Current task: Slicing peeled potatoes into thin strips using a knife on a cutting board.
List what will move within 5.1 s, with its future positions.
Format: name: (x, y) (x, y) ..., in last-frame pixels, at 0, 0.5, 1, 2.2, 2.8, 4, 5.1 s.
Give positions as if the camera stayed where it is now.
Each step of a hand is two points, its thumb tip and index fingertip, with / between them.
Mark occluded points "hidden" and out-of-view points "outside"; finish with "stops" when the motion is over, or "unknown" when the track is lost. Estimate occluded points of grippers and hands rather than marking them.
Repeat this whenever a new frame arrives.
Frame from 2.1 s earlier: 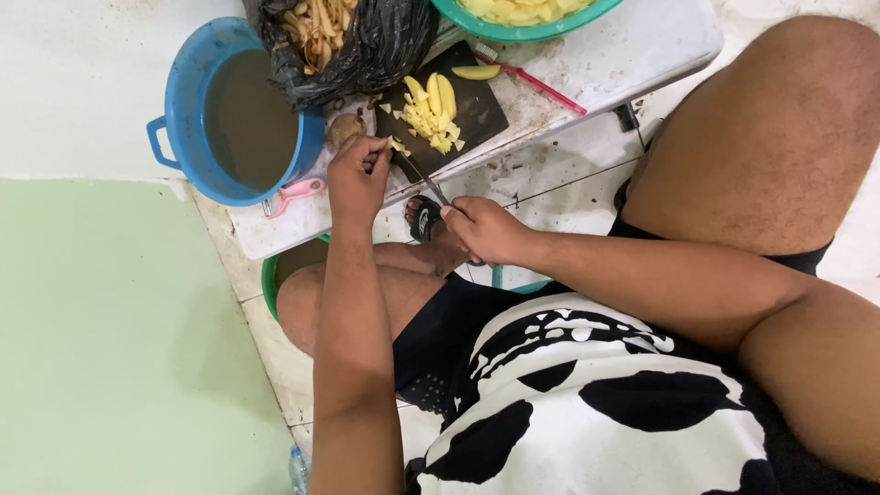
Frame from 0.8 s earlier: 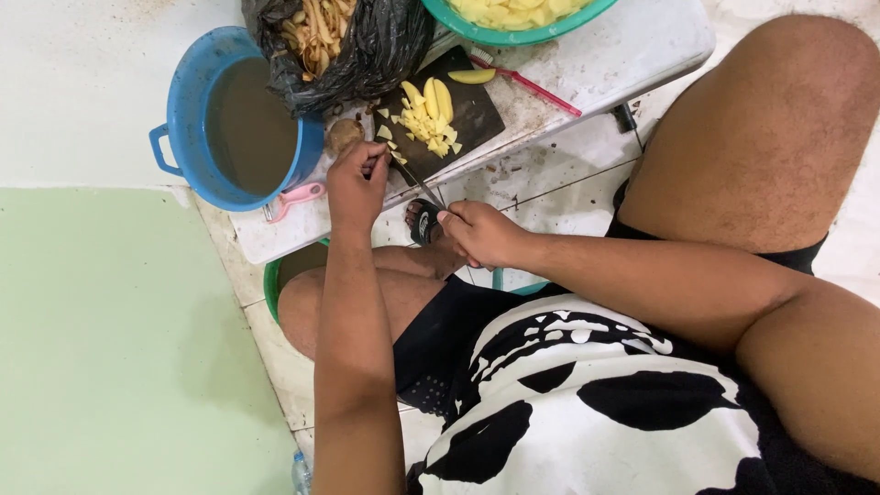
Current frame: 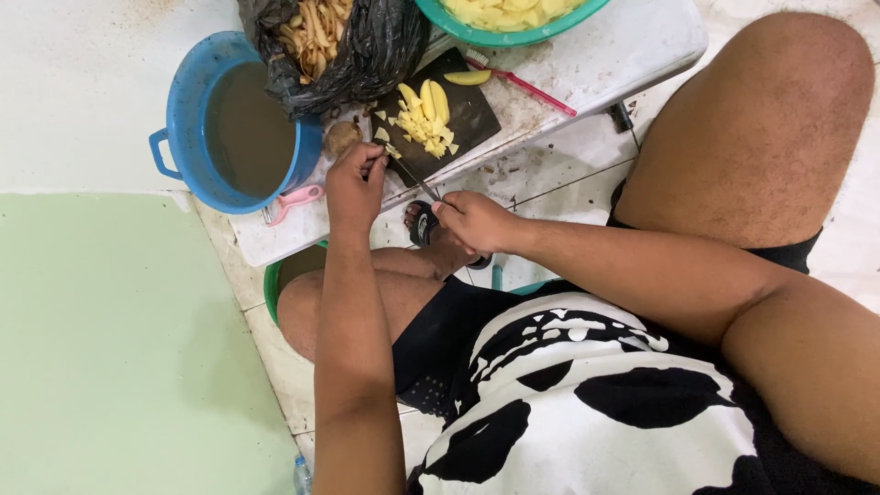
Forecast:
right hand: (443, 209)/(446, 229) (455, 212)/(457, 232) stops

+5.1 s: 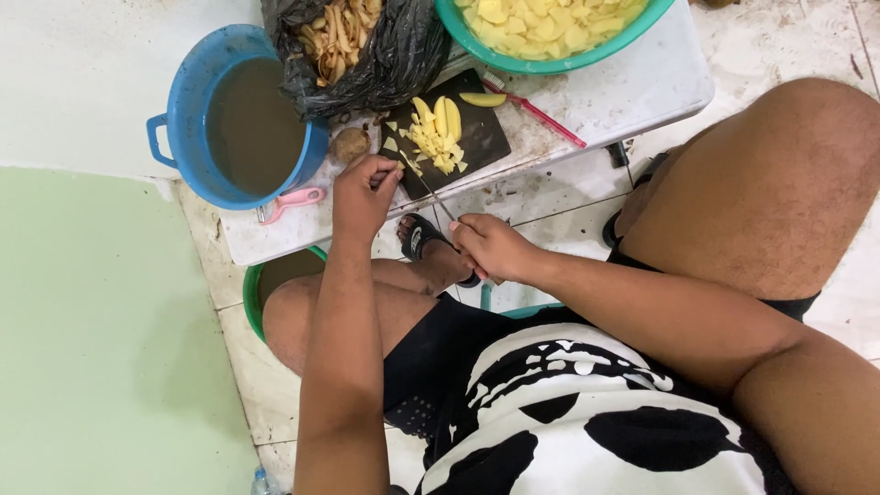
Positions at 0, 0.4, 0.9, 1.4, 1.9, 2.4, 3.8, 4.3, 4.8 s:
metal kitchen knife: (441, 205) (446, 202) (446, 197) (466, 198) (443, 212) (436, 222) (436, 214) (430, 215) (429, 208)
peeled potato wedge: (400, 166) (401, 166) (408, 184) (405, 171) (393, 174) (395, 182) (394, 180) stops
left hand: (398, 170)/(396, 165) (400, 174)/(396, 163) (406, 193)/(415, 157) (401, 187)/(402, 147) (393, 181)/(394, 168) (394, 192)/(394, 179) (396, 188)/(392, 180) stops
right hand: (461, 231)/(457, 252) (464, 228)/(460, 246) (458, 210)/(461, 222) (484, 228)/(497, 224) (465, 243)/(471, 265) (460, 248)/(465, 276) (458, 237)/(459, 262) (457, 238)/(460, 265) (452, 231)/(455, 257)

